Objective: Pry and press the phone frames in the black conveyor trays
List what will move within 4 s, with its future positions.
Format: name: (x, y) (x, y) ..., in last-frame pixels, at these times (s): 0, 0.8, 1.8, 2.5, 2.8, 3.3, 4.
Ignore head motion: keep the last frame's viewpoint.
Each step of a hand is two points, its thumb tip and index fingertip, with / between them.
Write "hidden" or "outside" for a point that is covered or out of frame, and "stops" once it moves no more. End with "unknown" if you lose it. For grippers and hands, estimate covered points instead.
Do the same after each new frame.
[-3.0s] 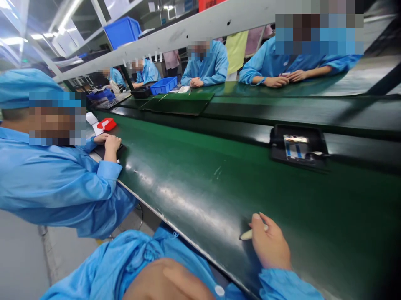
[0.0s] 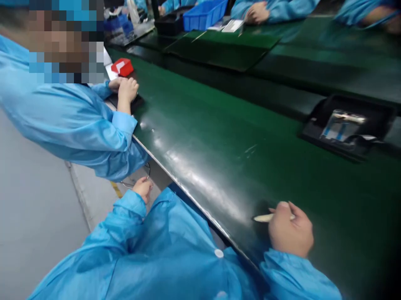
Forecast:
black foam tray base: (346, 130) (346, 130) (338, 107) (329, 137) (285, 164) (239, 194) (246, 191)
black rectangular tray rim: (348, 122) (348, 122) (351, 100) (343, 125) (289, 159) (240, 192) (246, 190)
phone frame with blue strips: (342, 127) (342, 127) (342, 104) (335, 137) (292, 167) (235, 196) (239, 185)
left hand: (153, 182)/(149, 177) (157, 171)/(157, 170) (204, 158)/(196, 152) (208, 153)/(201, 148) (211, 167)/(208, 164) (210, 187)/(208, 178) (215, 192)/(214, 185)
right hand: (281, 205)/(283, 203) (286, 199)/(285, 199) (325, 137)/(328, 142) (321, 174)/(318, 174) (272, 212)/(270, 210) (262, 232)/(254, 227) (249, 186)/(249, 180)

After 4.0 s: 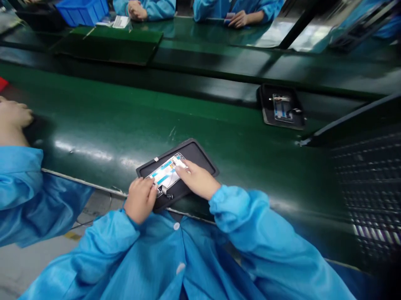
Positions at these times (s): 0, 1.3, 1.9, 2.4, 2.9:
cream pry tool: hidden (192, 199) (192, 175) (187, 173) (188, 173)
black foam tray base: (177, 173) (168, 176) stops
black rectangular tray rim: (177, 172) (168, 176) stops
phone frame with blue strips: (168, 172) (157, 174) (163, 171) stops
left hand: (157, 188)/(157, 181) (173, 183)/(174, 179) (170, 180)/(172, 180) stops
right hand: (177, 169)/(179, 162) (177, 174)/(175, 180) (196, 158)/(192, 158) (195, 165)/(192, 161) (195, 165)/(192, 161)

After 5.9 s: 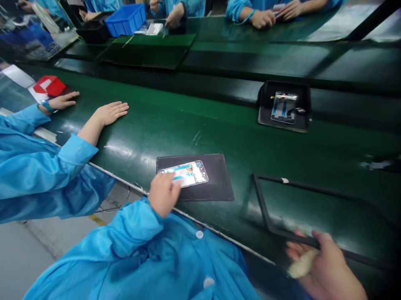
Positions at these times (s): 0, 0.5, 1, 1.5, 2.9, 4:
black foam tray base: (194, 178) (192, 175) (192, 175) (182, 172) stops
black rectangular tray rim: (224, 176) (313, 218) stops
phone frame with blue strips: (184, 174) (182, 174) (190, 174) (181, 170) (178, 177) (175, 178)
left hand: (193, 187)/(190, 181) (163, 175)/(165, 173) (164, 169)/(160, 166) (156, 170)/(161, 174) (185, 175)/(185, 173) (185, 176)/(186, 170)

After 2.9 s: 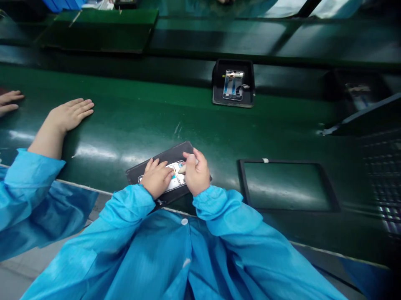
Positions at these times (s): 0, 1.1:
right hand: (189, 157)/(189, 150) (169, 165)/(165, 163)

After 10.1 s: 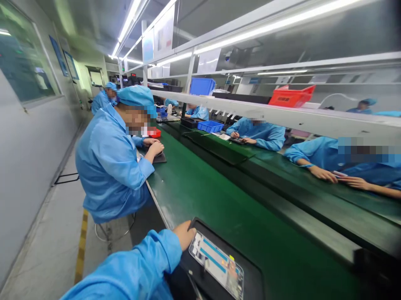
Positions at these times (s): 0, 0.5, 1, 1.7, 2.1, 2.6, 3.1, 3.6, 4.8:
cream pry tool: hidden hidden hidden hidden hidden outside (249, 294) (244, 289) hidden
black foam tray: hidden (222, 261) (224, 271) (223, 266) (224, 259) stops

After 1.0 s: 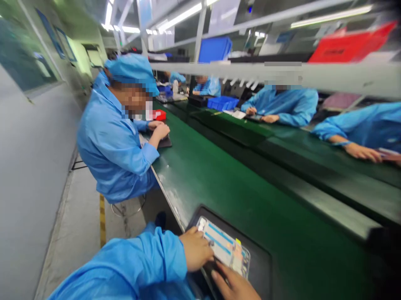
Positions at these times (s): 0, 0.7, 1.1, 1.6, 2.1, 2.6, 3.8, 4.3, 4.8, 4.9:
cream pry tool: hidden hidden hidden outside (253, 276) (249, 271) hidden (258, 272) (251, 269) (251, 267)
black foam tray: (229, 254) (227, 250) (229, 244) stops
phone frame with yellow tab: (222, 247) (220, 241) (220, 237) (221, 239) (219, 238) stops
left hand: (214, 264)/(209, 257) (219, 267)/(220, 251) (216, 259)/(217, 246) (225, 258)/(225, 259) (224, 258)/(223, 260) (221, 259)/(223, 261) (222, 258)/(224, 261) (226, 258)/(222, 258) (229, 243)/(229, 238) (229, 241)/(227, 238)
right hand: (212, 274)/(210, 264) (230, 274)/(222, 276) (233, 260)/(228, 268) (235, 259)/(232, 265) (272, 274)/(264, 264) (260, 273)/(254, 263) (248, 258)/(237, 254) (283, 267)/(268, 259) (274, 264)/(262, 256) (273, 264)/(261, 255)

